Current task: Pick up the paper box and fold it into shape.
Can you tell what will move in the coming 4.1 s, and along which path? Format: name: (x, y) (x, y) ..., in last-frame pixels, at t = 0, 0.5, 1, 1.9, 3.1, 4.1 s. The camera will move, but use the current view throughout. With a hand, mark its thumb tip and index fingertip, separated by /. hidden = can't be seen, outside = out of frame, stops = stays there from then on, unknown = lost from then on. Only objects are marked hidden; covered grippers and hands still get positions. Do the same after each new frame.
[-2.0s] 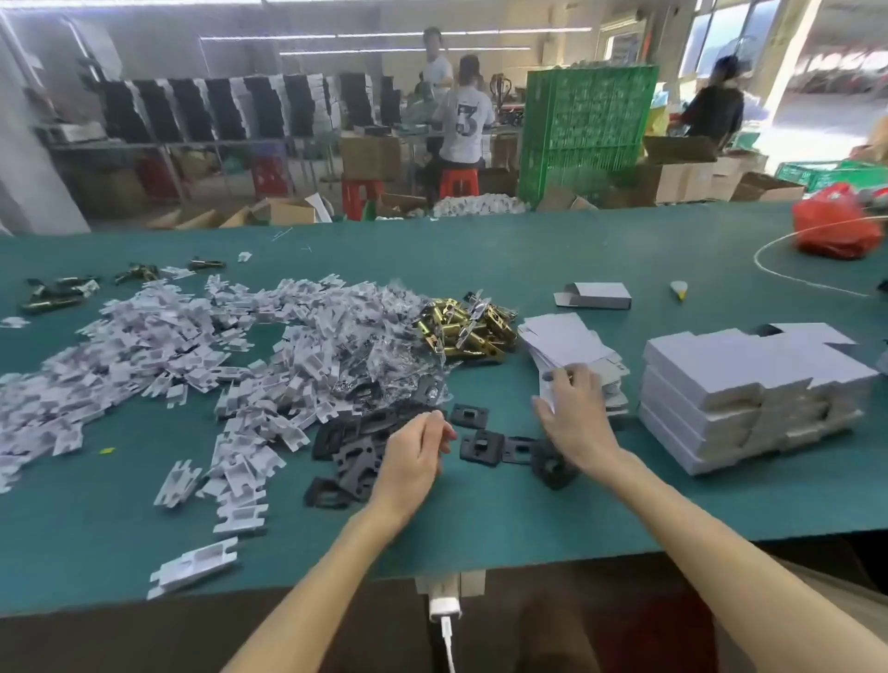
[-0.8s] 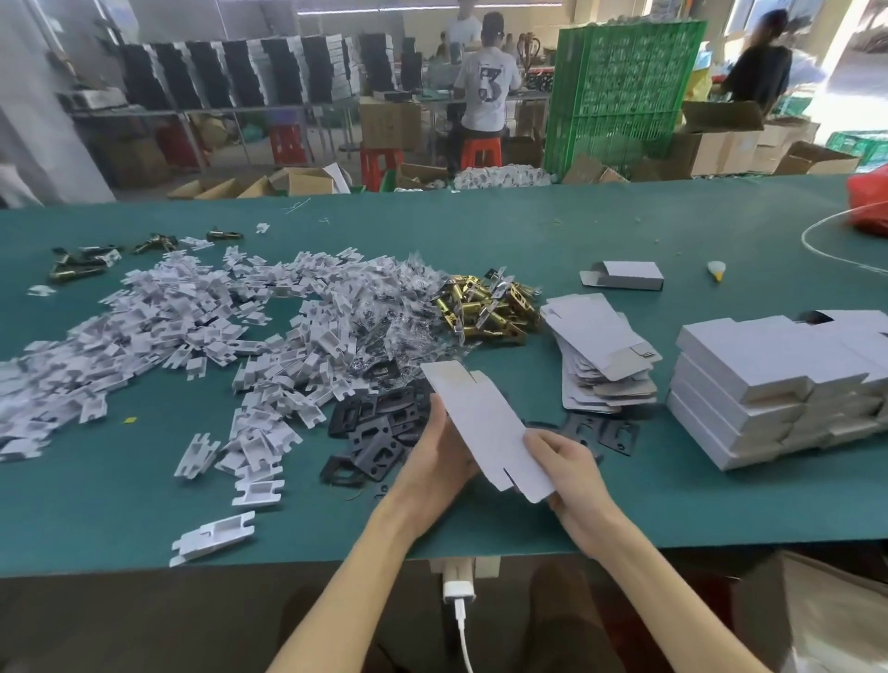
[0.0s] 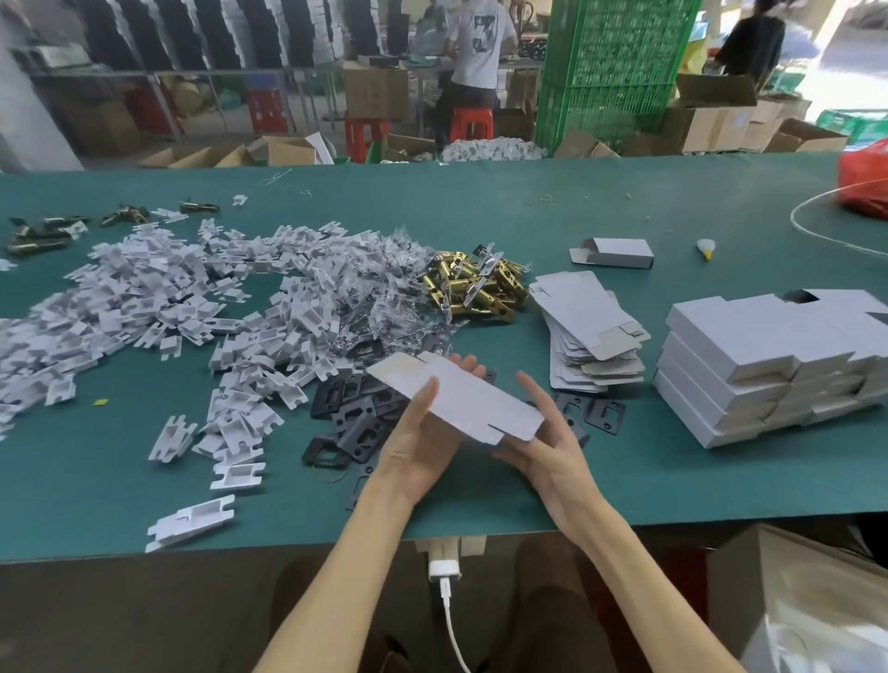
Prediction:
white paper box: (458, 398) (481, 408) (470, 409) (479, 413) (500, 403) (495, 415)
left hand: (451, 375)/(465, 365) (478, 409)/(481, 382) (474, 391)/(481, 367) (493, 417)/(491, 373) (507, 389)/(500, 407) (490, 417)/(495, 406)
right hand: (496, 429)/(513, 378) (514, 424)/(495, 408) (506, 430)/(500, 405) (510, 417)/(498, 412) (508, 421)/(490, 412) (510, 404)/(489, 403)

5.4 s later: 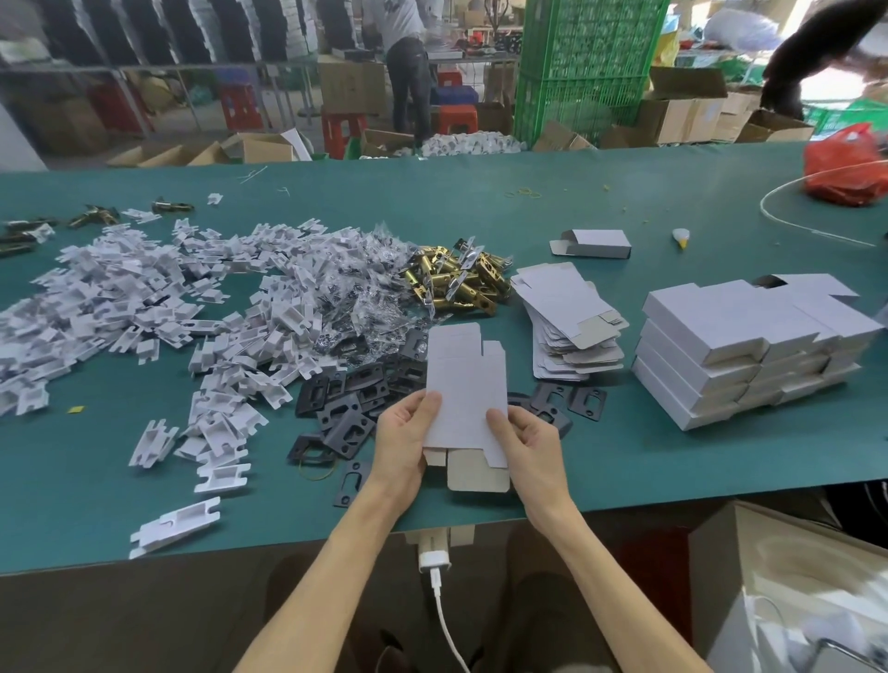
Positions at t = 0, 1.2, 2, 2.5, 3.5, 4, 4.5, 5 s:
white paper box: (465, 401) (473, 449) (473, 458) (474, 461) (460, 417) (481, 381) (506, 398) (486, 396)
left hand: (440, 393)/(452, 392) (461, 399)/(466, 394) (454, 391)/(466, 416) (453, 390)/(469, 411) (434, 365)/(435, 376) (443, 380)/(445, 351) (466, 430)/(468, 374) (423, 387)/(428, 372)
right hand: (490, 408)/(481, 414) (492, 404)/(483, 398) (489, 406)/(482, 410) (490, 405)/(481, 421) (477, 414)/(473, 395) (507, 397)/(515, 384) (524, 388)/(519, 380) (498, 404)/(495, 399)

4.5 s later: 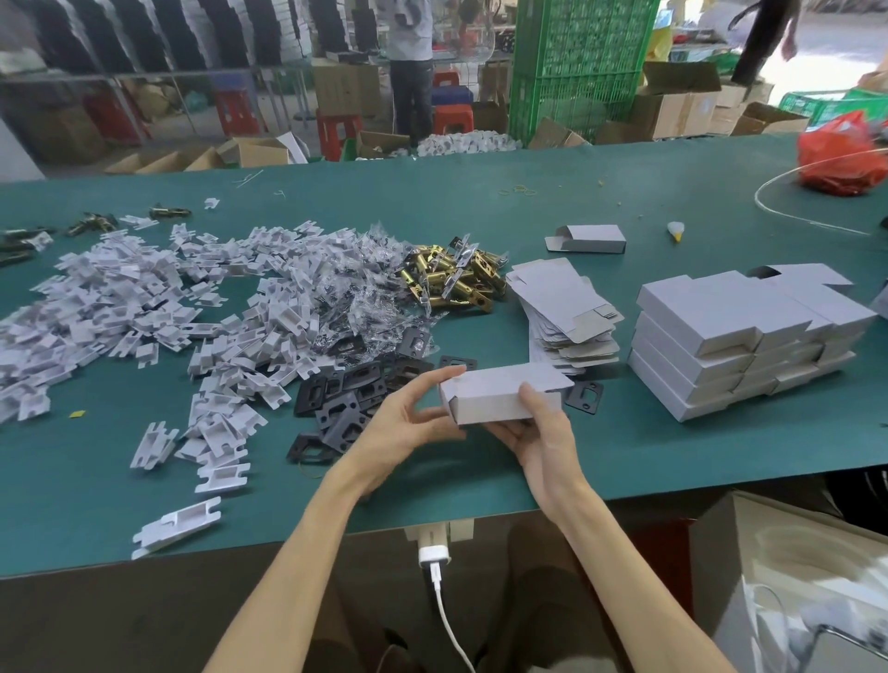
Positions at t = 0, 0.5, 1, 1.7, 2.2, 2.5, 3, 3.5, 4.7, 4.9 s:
white paper box: (502, 393) (482, 391) (481, 400) (480, 407) (480, 407) (483, 407) (480, 407) (469, 407) (471, 390) (473, 389)
left hand: (463, 426)/(464, 370) (420, 384)/(425, 369) (416, 392)/(430, 380) (414, 391)/(431, 382) (409, 387)/(430, 380) (421, 392)/(428, 376) (428, 393)/(425, 371) (414, 391)/(415, 377) (431, 386)/(460, 388) (456, 405)/(459, 384)
right hand: (519, 383)/(515, 374) (494, 398)/(492, 394) (487, 412)/(502, 395) (484, 418)/(492, 399) (484, 419)/(491, 398) (488, 419)/(493, 401) (479, 419)/(481, 406) (450, 439)/(449, 406) (471, 415)/(487, 387) (474, 413)/(482, 385)

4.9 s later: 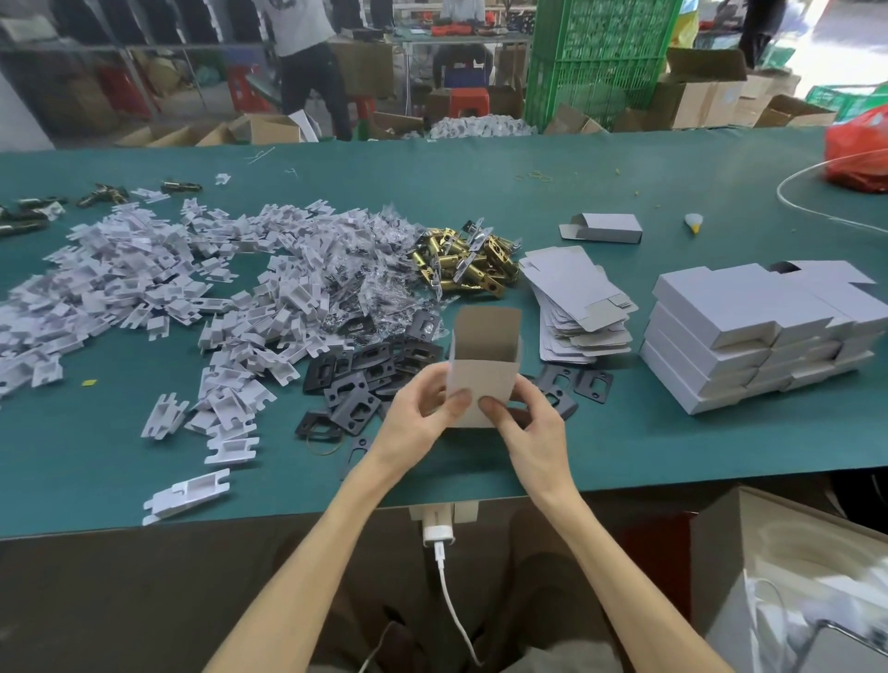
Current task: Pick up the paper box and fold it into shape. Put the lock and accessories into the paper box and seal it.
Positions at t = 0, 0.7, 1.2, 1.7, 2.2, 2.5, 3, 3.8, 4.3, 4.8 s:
white paper box: (483, 373) (425, 351) (401, 348) (418, 349) (427, 348) (447, 352) (454, 356) (459, 366) (450, 363) (437, 357)
brass door latch: hidden hidden hidden hidden (466, 305) (486, 327) (502, 261) (447, 319) hidden hidden
left hand: (465, 388)/(469, 368) (425, 369)/(423, 365) (403, 364)/(402, 367) (418, 361)/(417, 364) (433, 366)/(422, 361) (444, 373)/(432, 364) (446, 376)/(438, 366) (455, 386)/(444, 369) (450, 381)/(440, 366) (433, 373)/(430, 367)
right hand: (483, 398)/(492, 370) (476, 399)/(490, 367) (478, 345)/(469, 319) (490, 300)/(497, 276) (483, 303)/(489, 305) (479, 300)/(493, 305) (515, 223)/(524, 233) (425, 277)/(440, 277) (439, 313)/(441, 331) (440, 316)/(429, 314)

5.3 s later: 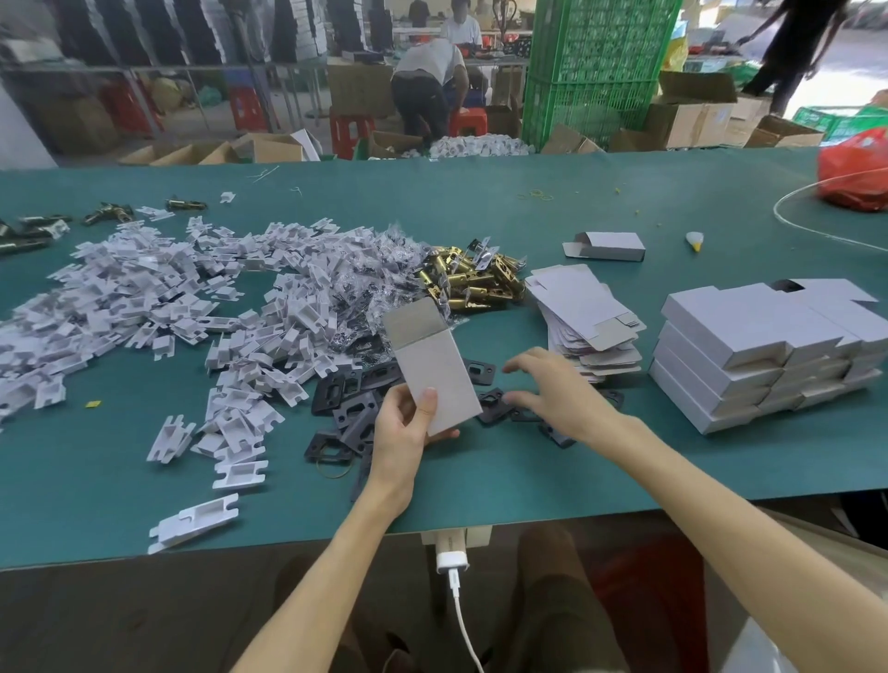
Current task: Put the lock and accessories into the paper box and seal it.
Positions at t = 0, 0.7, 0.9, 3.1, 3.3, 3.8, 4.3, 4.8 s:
white paper box: (434, 369) (407, 373) (397, 373) hidden hidden hidden (435, 367) (441, 372)
white plastic clip: hidden hidden hidden (339, 292) (333, 298) (285, 353) (426, 296) (442, 328)
left hand: (429, 388)/(427, 384) (393, 384)/(405, 386) (392, 385)/(396, 388) unknown
right hand: (503, 397)/(505, 368) (474, 423)/(480, 393) (458, 374)/(455, 348) (360, 293)/(366, 296) (351, 293)/(353, 296) (302, 345)/(306, 351) (441, 289)/(428, 289) (452, 310)/(435, 311)

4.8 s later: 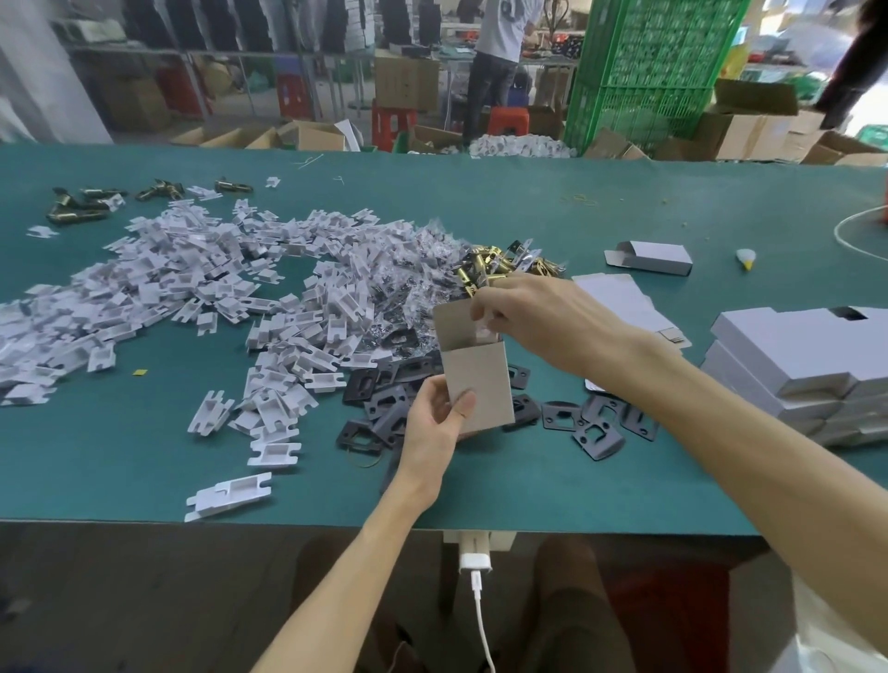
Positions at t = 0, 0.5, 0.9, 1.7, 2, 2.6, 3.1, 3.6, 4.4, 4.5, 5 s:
white paper box: (476, 372) (469, 372) (468, 372) (486, 374) (498, 380) (478, 379) (488, 381) (487, 385) (455, 371) stops
black strike plate: (561, 415) (561, 415) (561, 415) (566, 406) (553, 403) (554, 389) (522, 302) hidden hidden hidden hidden
left hand: (471, 391)/(463, 382) (462, 388)/(463, 383) (460, 387)/(459, 385) (487, 404)/(470, 389) (501, 417)/(481, 387) (493, 401)/(476, 376) (494, 403)/(481, 384) (492, 403)/(480, 384) (462, 386)/(452, 378) stops
right hand: (496, 311)/(479, 310) (502, 306)/(494, 304) (550, 413)/(564, 397) (548, 390)/(552, 392) (555, 410)/(549, 392) (556, 389)/(562, 393) (530, 301)/(525, 292) (490, 336)/(472, 357) (448, 322)/(449, 326) (459, 311)/(454, 313) (472, 310)/(485, 325)

